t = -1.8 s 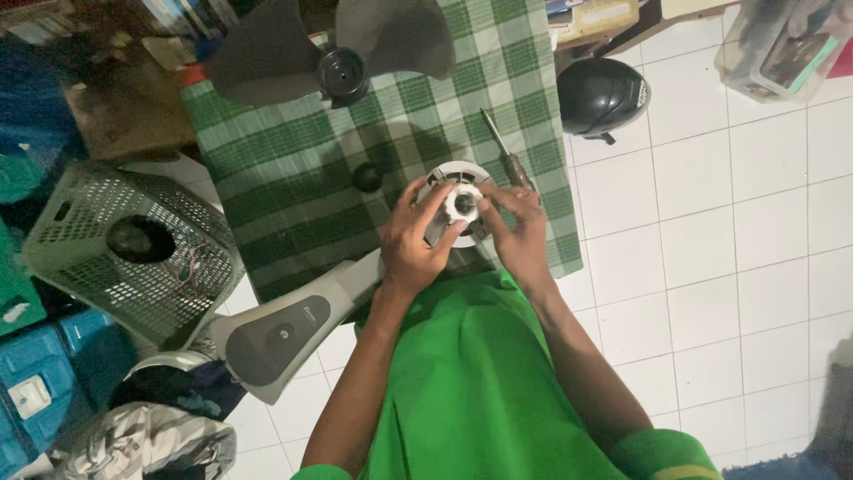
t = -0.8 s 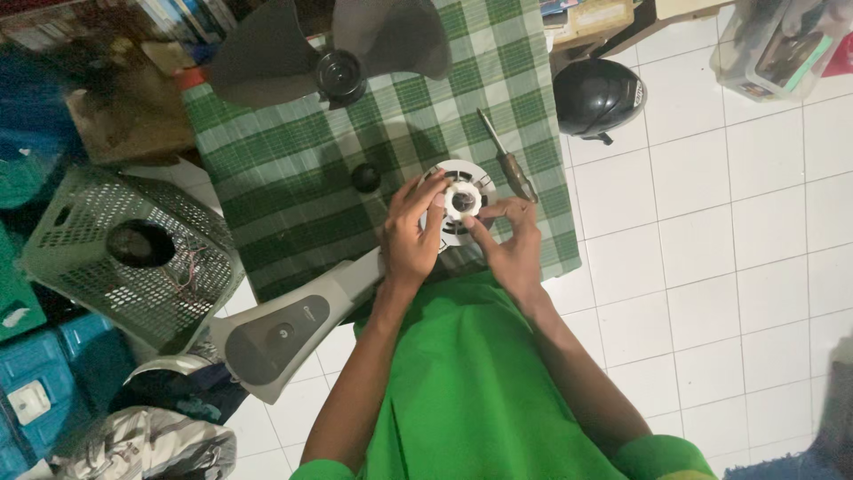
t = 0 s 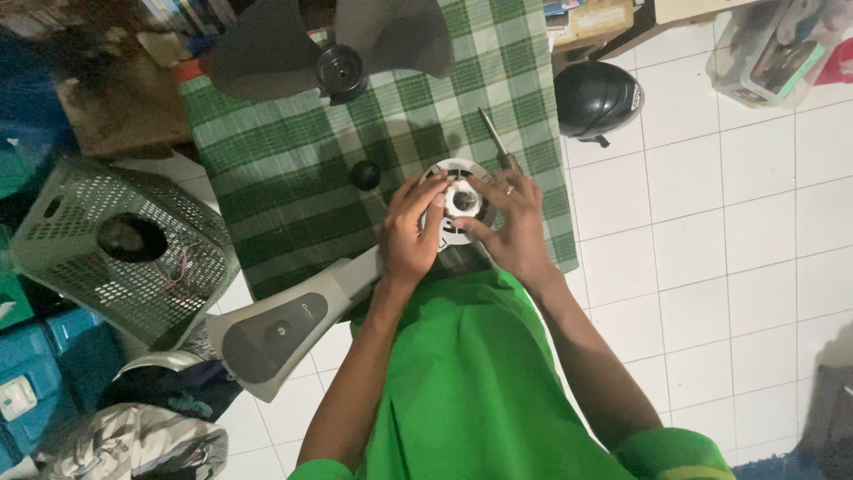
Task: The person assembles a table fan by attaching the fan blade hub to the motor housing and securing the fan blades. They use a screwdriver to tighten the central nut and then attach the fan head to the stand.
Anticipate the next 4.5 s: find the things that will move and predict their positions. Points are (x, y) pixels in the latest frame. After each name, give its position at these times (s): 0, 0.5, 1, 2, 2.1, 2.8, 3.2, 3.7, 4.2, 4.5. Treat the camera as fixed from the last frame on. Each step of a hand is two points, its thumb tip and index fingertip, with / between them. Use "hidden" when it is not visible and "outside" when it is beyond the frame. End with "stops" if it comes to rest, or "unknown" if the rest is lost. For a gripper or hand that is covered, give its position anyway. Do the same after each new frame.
left hand: (439, 196)/(445, 180) (441, 198)/(444, 181) (437, 202)/(444, 182) (449, 210)/(446, 183) (451, 209)/(446, 183) (452, 205)/(447, 185) (452, 205)/(445, 187) (453, 207)/(446, 187) (449, 201)/(446, 186) (446, 197)/(445, 187)
right hand: (455, 228)/(471, 180) (469, 226)/(459, 179) (449, 221)/(481, 186) (474, 227)/(454, 179) (473, 230)/(453, 181) (462, 230)/(466, 178) (465, 227)/(463, 177) (466, 229)/(462, 179) (460, 227)/(471, 179) (446, 226)/(479, 189)

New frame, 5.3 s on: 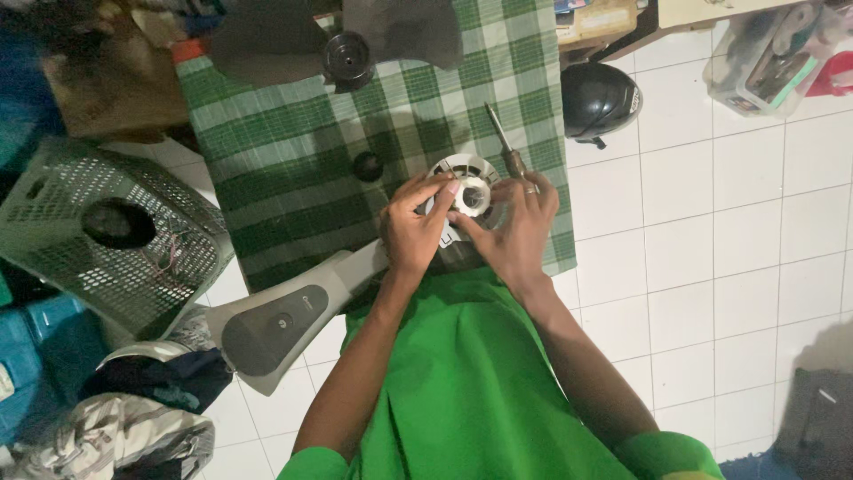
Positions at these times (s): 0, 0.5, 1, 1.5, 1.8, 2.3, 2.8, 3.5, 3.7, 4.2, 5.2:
white plastic ring nut: (472, 197) (472, 197) (467, 189) (467, 184) (469, 183) (474, 176) (487, 173) (479, 179) (484, 181) (477, 192) (478, 198)
left hand: (452, 186)/(448, 178) (435, 190)/(435, 169) (407, 180)/(415, 160) (401, 176)/(414, 160) (399, 176)/(414, 161) (410, 172)/(417, 156) (418, 174)/(425, 159) (417, 177)/(423, 162) (421, 178)/(427, 164) (440, 194)/(443, 174) (440, 205)/(459, 179)
right hand: (452, 218)/(495, 193) (464, 222)/(474, 167) (486, 211)/(460, 189) (481, 207)/(452, 182) (474, 215)/(456, 168) (476, 201)/(462, 156) (477, 179)/(516, 169) (477, 145)/(511, 170) (498, 140)/(508, 160) (531, 224)/(520, 210) (475, 261)/(487, 214)

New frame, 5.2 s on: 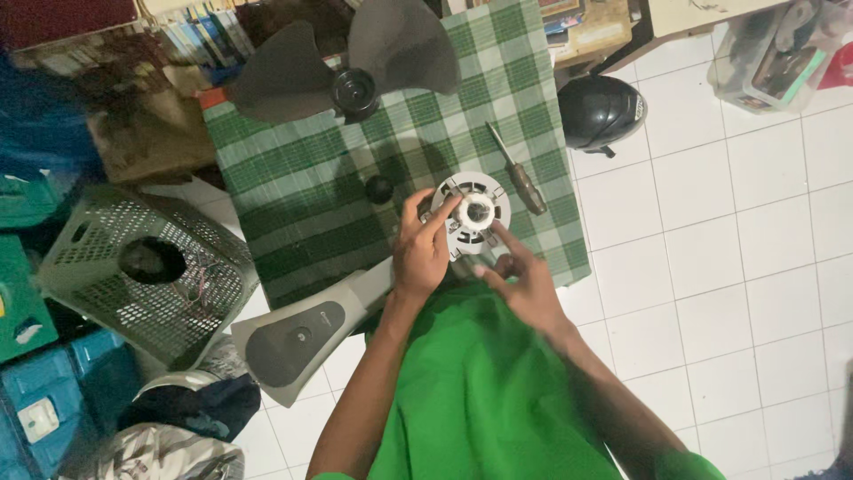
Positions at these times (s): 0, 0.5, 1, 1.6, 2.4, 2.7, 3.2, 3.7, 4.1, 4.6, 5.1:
right hand: (478, 274)/(488, 227) (471, 251)/(494, 195) (474, 238)/(491, 193) (457, 234)/(494, 222) (459, 241)/(483, 199) (454, 236)/(494, 197) (461, 239)/(496, 191) (460, 242)/(484, 199) (452, 236)/(494, 195) (456, 241)/(490, 197) (458, 244)/(486, 198)

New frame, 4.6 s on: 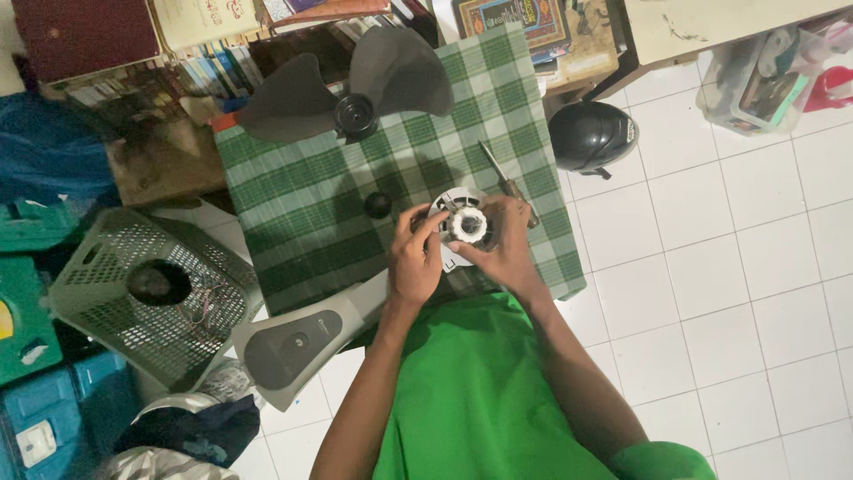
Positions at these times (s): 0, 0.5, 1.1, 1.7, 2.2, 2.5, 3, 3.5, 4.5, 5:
right hand: (454, 247)/(485, 205) (456, 251)/(482, 205) (460, 253)/(475, 208) (457, 249)/(479, 205) (450, 248)/(481, 207) (460, 253)/(470, 205) (462, 257)/(460, 200) (444, 247)/(474, 211) (450, 251)/(472, 196) (445, 249)/(472, 211)

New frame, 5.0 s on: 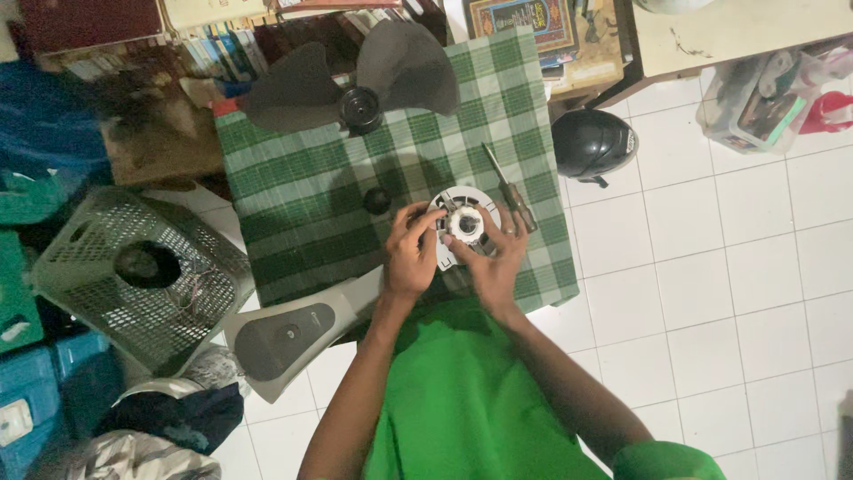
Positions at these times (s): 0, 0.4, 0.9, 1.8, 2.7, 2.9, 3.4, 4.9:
right hand: (444, 247)/(474, 210) (463, 249)/(471, 195) (454, 248)/(485, 213) (451, 250)/(484, 199) (450, 244)/(480, 195) (469, 250)/(463, 195) (445, 237)/(472, 207) (469, 246)/(463, 199)

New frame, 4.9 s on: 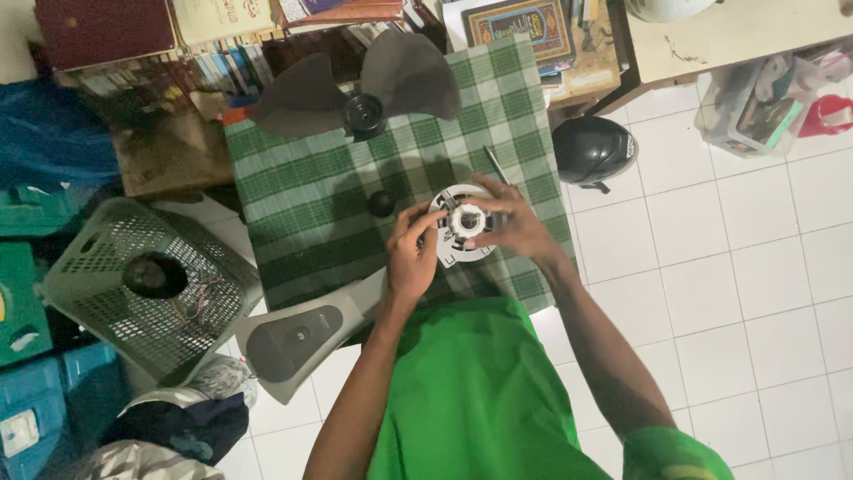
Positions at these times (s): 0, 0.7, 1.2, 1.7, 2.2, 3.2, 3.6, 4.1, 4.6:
right hand: (470, 248)/(463, 202) (481, 251)/(463, 204) (448, 242)/(487, 214) (480, 254)/(459, 204) (451, 248)/(481, 211) (460, 250)/(473, 193) (470, 250)/(461, 203) (458, 249)/(478, 197) (465, 250)/(467, 203)

